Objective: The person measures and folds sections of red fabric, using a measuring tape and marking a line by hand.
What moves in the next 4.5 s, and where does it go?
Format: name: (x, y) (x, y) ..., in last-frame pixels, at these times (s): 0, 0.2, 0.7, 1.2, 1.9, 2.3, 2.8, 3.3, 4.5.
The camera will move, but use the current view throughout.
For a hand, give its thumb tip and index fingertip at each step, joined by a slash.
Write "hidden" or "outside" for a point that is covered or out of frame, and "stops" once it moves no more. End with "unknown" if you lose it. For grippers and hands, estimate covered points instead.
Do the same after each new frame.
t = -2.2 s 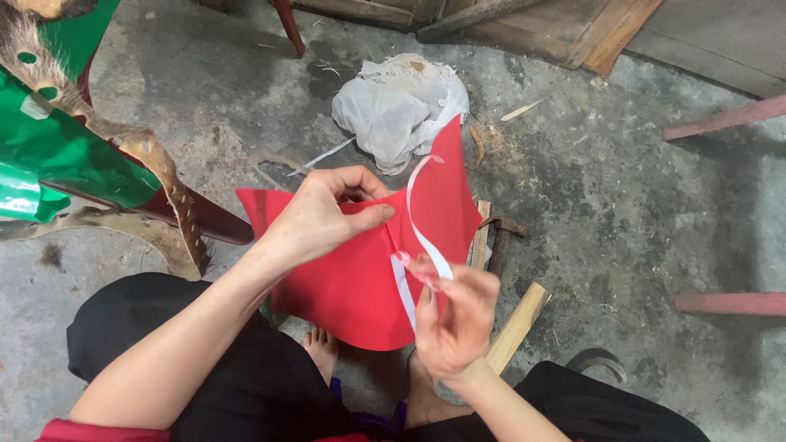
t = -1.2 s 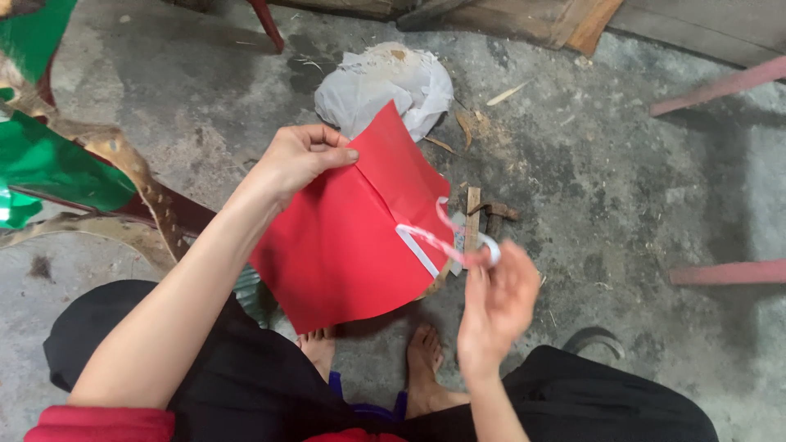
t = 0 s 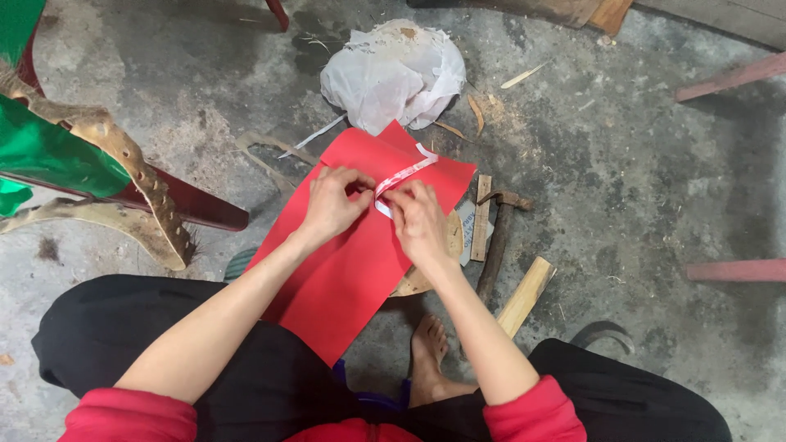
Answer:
red sheet: (338, 273) (341, 271) (339, 272) (338, 270) (337, 271) (336, 270) (336, 269) (335, 271) (312, 259)
white tape strip: (387, 182) (384, 177) (370, 181) (369, 181) (369, 184) (374, 189) (375, 193) (375, 198) (399, 185)
left hand: (370, 197)/(372, 187) (377, 200)/(371, 190) (358, 202)/(359, 192) (358, 200)/(359, 192) (361, 203)/(360, 191) (365, 213)/(365, 202) (360, 223)/(362, 212) (358, 225)/(360, 217) (377, 223)/(375, 192)
right hand: (395, 209)/(386, 200) (397, 198)/(382, 187) (374, 196)/(383, 187) (372, 195)/(385, 186) (377, 199)/(390, 187) (375, 197)/(390, 188) (380, 201)/(389, 186) (380, 204)/(391, 187) (393, 219)/(391, 206)

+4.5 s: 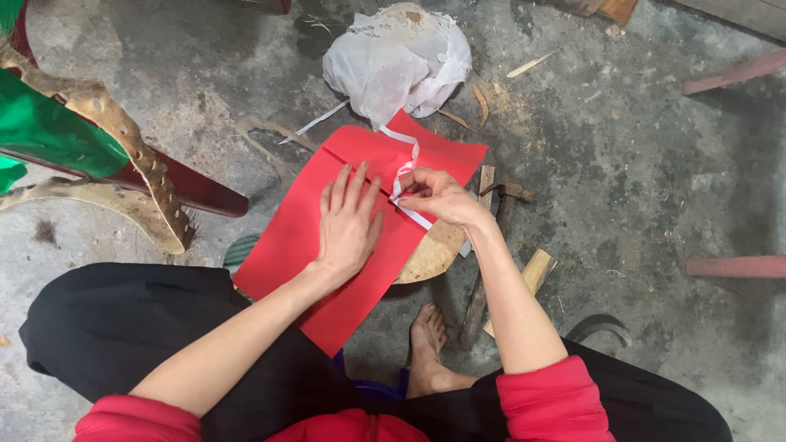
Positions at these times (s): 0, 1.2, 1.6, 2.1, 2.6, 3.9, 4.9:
red sheet: (313, 246) (307, 249) (309, 245) (312, 247) (312, 247) (317, 246) (332, 242)
white tape strip: (403, 172) (420, 182) (417, 186) (432, 203) (432, 206) (495, 240) (478, 266)
left hand: (379, 210)/(378, 179) (381, 219)/(388, 190) (379, 227)/(400, 198) (376, 226)/(407, 199) (373, 228)/(403, 201) (377, 226)/(404, 197) (433, 258)/(418, 201)
right hand: (395, 207)/(394, 194) (414, 214)/(408, 211) (415, 225)/(414, 218) (417, 245)/(414, 233) (421, 256)/(417, 237) (479, 284)/(472, 277) (479, 278)/(471, 269)

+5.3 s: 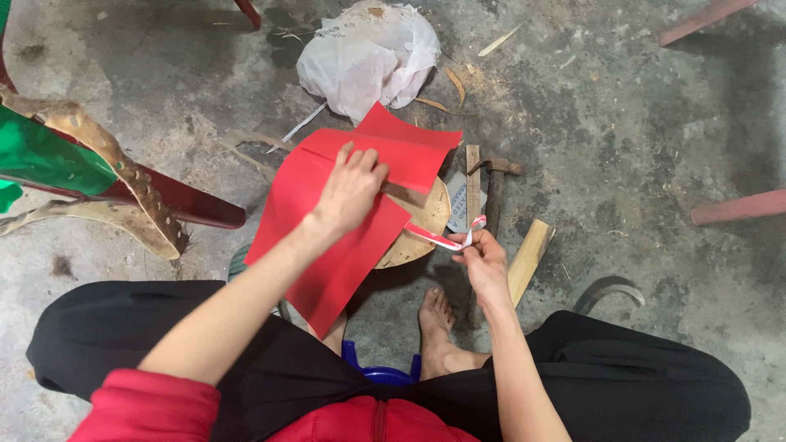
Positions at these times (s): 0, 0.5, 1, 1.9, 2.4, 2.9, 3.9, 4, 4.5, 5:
red sheet: (328, 243) (331, 229) (336, 243) (357, 257) (369, 285) (373, 288) (365, 273) (364, 247) (338, 209) (332, 204)
red sheet: (387, 147) (386, 91) (343, 39) (403, 81) (399, 170) (407, 166) (436, 188) (446, 183) (450, 185) (440, 177)
white tape strip: (464, 238) (464, 242) (481, 230) (499, 215) (493, 211) (489, 214) (505, 219) (518, 211) (490, 202) (480, 217)
left hand: (375, 183)/(381, 176) (319, 41)/(343, 28) (264, 19)/(275, 22) (323, 100)/(348, 92) (394, 234)/(399, 227) (396, 228)/(399, 215) (325, 275)/(321, 267) (319, 247)/(312, 248) (337, 149)/(338, 142) (342, 154)/(361, 120)
right hand: (468, 252)/(457, 242) (467, 251)/(461, 248) (479, 233)/(489, 230) (488, 224)/(505, 217) (464, 217)/(481, 212) (448, 226)/(479, 215) (475, 219)/(494, 213) (494, 212)/(508, 205) (463, 201)/(484, 198) (451, 216)/(475, 220)

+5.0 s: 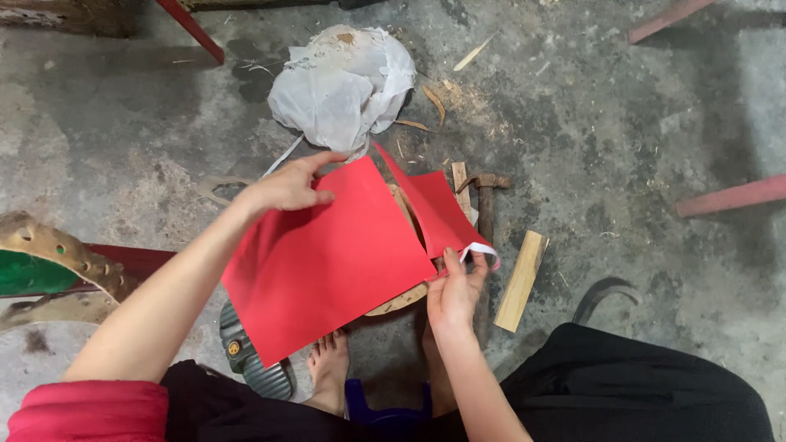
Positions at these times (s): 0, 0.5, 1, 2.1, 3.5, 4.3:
red sheet: (325, 255) (319, 273) (322, 274) (326, 276) (324, 267) (324, 267)
red sheet: (432, 209) (437, 223) (436, 224) (427, 218) (352, 134) (360, 59)
white tape strip: (479, 249) (485, 262) (477, 259) (474, 257) (464, 309) (467, 293)
left hand: (330, 201)/(345, 162) (359, 227)/(360, 171) (367, 184)/(365, 184) (372, 180)/(368, 178) (293, 111)/(297, 110) (263, 93)/(264, 86)
right hand: (449, 252)/(473, 251) (448, 268)/(479, 262) (437, 274)/(469, 257) (443, 274)/(472, 256) (444, 312)/(448, 311) (450, 299)/(465, 292)

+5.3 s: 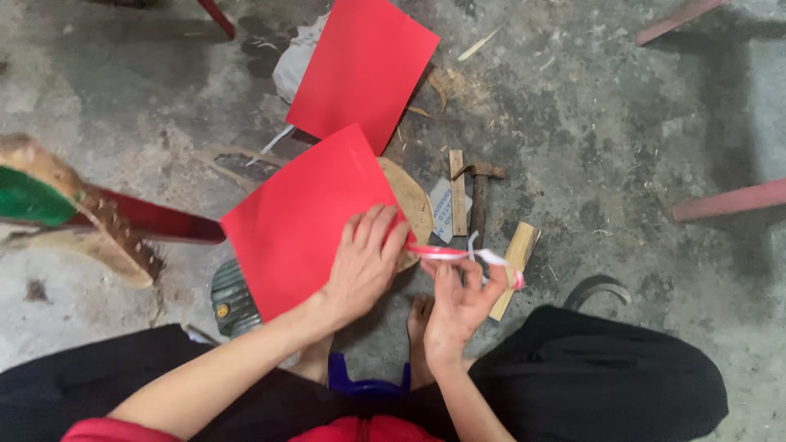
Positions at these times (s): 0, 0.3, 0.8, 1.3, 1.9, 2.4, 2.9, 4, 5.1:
red sheet: (309, 221) (306, 212) (308, 188) (304, 196) (302, 199) (297, 202) (300, 203) (310, 188) (275, 153)
white tape strip: (485, 255) (476, 248) (465, 289) (401, 221) (384, 209) (378, 203) (376, 200) (371, 206) (386, 185)
left hand: (398, 246)/(403, 221) (386, 221)/(386, 212) (357, 180)/(363, 176) (361, 193)/(358, 191) (369, 197)/(371, 186) (366, 193)/(370, 181) (363, 187)/(367, 179) (349, 193)/(357, 172) (247, 147)/(251, 127)
right hand: (442, 265)/(483, 255) (452, 265)/(477, 254) (435, 280)/(442, 263) (426, 252)/(418, 239) (376, 211)/(376, 204) (377, 205)/(374, 199) (378, 205)/(370, 197) (382, 203)/(364, 186) (391, 200)/(377, 166)

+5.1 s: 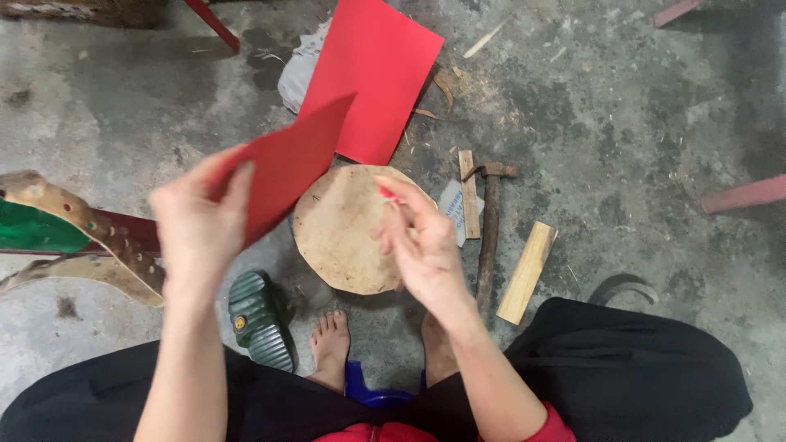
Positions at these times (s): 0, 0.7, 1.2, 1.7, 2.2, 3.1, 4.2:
red sheet: (280, 169) (171, 184) (288, 228) (349, 258) (347, 253) (354, 229) (345, 263)
red sheet: (372, 74) (372, 74) (372, 74) (372, 74) (372, 74) (336, 21) (327, 86)
white tape strip: (391, 196) (490, 254) (481, 257) (480, 249) (504, 253) stops
left hand: (247, 170)/(250, 151) (49, 181)/(58, 167) (163, 168)/(157, 160) (320, 173)/(312, 168) (315, 180)/(312, 166) (316, 181)/(310, 170) (311, 182)/(317, 174)
right hand: (393, 217)/(377, 183) (514, 201)/(512, 194) (503, 199)/(498, 210) (504, 189)/(491, 203) (547, 189)/(545, 187) (398, 100)/(401, 98) (444, 89)/(449, 78)

